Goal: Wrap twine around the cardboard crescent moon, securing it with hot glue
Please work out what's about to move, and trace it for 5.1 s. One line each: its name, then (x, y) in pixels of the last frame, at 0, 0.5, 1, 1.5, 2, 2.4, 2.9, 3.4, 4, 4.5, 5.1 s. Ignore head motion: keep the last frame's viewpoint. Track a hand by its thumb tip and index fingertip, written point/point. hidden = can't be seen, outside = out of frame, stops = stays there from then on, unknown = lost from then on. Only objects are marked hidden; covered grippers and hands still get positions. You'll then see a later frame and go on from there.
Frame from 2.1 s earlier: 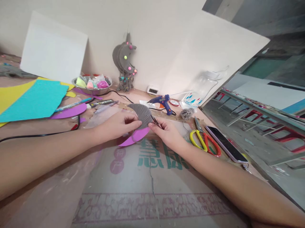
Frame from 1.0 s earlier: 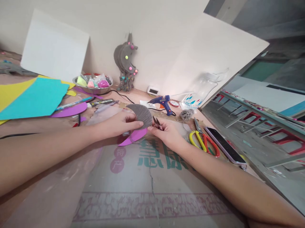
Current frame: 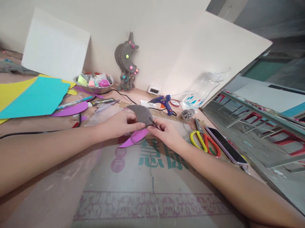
left hand: (146, 125)/(131, 129) (146, 122)/(132, 129) (146, 123)/(133, 129) (146, 127)/(134, 131) (141, 127)/(138, 130) (144, 128)/(134, 130) (144, 118)/(134, 125) (145, 119)/(135, 127) (146, 121)/(135, 130) (146, 120)/(135, 129) (147, 127)/(136, 131)
right hand: (148, 128)/(148, 129) (148, 129)/(147, 131) (147, 130)/(146, 131) (146, 131)/(150, 134) (146, 130)/(150, 134) (146, 131)/(151, 136) (147, 129)/(146, 131) (146, 129)/(145, 131) (147, 131)/(147, 133) (147, 130)/(146, 131) (146, 131)/(150, 135)

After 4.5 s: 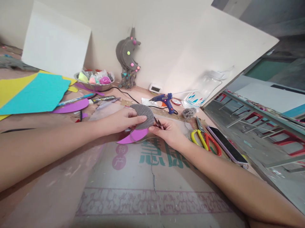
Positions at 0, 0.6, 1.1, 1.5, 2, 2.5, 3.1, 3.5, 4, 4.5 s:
left hand: (148, 118)/(136, 127) (149, 125)/(137, 128) (147, 123)/(134, 126) (145, 117)/(132, 123) stops
right hand: (149, 128)/(147, 129) (148, 129)/(151, 133) (151, 126)/(148, 125) (159, 126)/(154, 120) (156, 129)/(154, 123) stops

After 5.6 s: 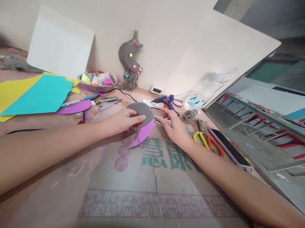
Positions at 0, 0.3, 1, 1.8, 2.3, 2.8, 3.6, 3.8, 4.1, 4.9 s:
twine-wrapped purple cardboard crescent moon: (148, 120) (149, 118) (145, 111) (146, 113) (146, 112) (145, 112) (144, 112) stops
blue hot glue gun: (165, 100) (165, 100) (165, 100) (165, 100) (164, 100) (173, 92) (171, 127) (168, 128) (165, 129) (164, 130)
left hand: (148, 117)/(141, 126) (147, 117)/(142, 125) (143, 109)/(136, 119) (145, 111)/(136, 121) (144, 111)/(137, 121) (143, 111)/(136, 120) (142, 111)/(136, 118) (142, 111)/(136, 118) (143, 112)/(137, 120) (143, 114)/(138, 122)
right hand: (161, 119)/(160, 110) (158, 120)/(154, 122) (189, 100)/(183, 110) (179, 107)/(178, 102) (161, 106)/(167, 104) (169, 99)/(167, 100) (165, 131)/(163, 133) (161, 133)/(165, 134) (159, 135)/(163, 135) (159, 136)/(164, 136)

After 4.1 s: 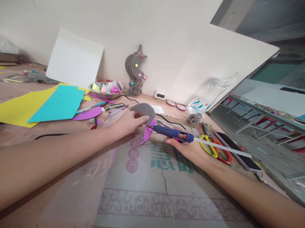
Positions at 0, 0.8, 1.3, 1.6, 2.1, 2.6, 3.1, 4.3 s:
right hand: (166, 139)/(170, 139) (166, 139)/(171, 140) (166, 139)/(169, 137) (166, 138)/(170, 137) (167, 137)/(169, 134) (166, 139)/(171, 141) (167, 137)/(172, 139) (169, 133)/(170, 132)

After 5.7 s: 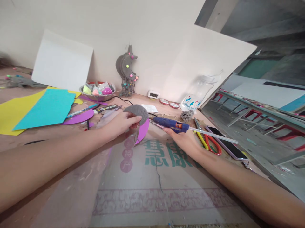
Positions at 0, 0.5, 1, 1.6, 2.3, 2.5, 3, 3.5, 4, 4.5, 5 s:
blue hot glue gun: (171, 124) (171, 123) (173, 122) (169, 127) (166, 129) (167, 129) (168, 126) (170, 124) (171, 124) (171, 123) (177, 113)
right hand: (165, 127)/(165, 127) (165, 126)/(165, 125) (167, 125)/(166, 121) (164, 131)/(164, 130) (160, 133)/(162, 131) (161, 133)/(163, 132) (162, 130)/(164, 130) (164, 128)/(165, 126) (165, 126)/(164, 123) (165, 127)/(164, 125) (173, 118)/(169, 127)

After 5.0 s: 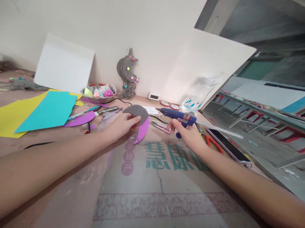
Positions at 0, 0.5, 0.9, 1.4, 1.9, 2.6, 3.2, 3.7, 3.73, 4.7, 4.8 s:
blue hot glue gun: (178, 116) (159, 104) stops
left hand: (143, 117)/(138, 126) (143, 117)/(138, 125) (142, 117)/(138, 125) (141, 115)/(137, 123) (139, 113)/(136, 121) (142, 118)/(136, 126) (142, 119)/(137, 126) (144, 125)/(140, 131) stops
right hand: (174, 120)/(170, 129) (158, 107)/(160, 109) (159, 112)/(164, 110) (157, 120)/(157, 117) (144, 146)/(144, 148) (159, 121)/(159, 118) (149, 138)/(148, 140) (154, 125)/(153, 125) (154, 125)/(154, 125) (154, 125)/(155, 127) (154, 125)/(155, 126)

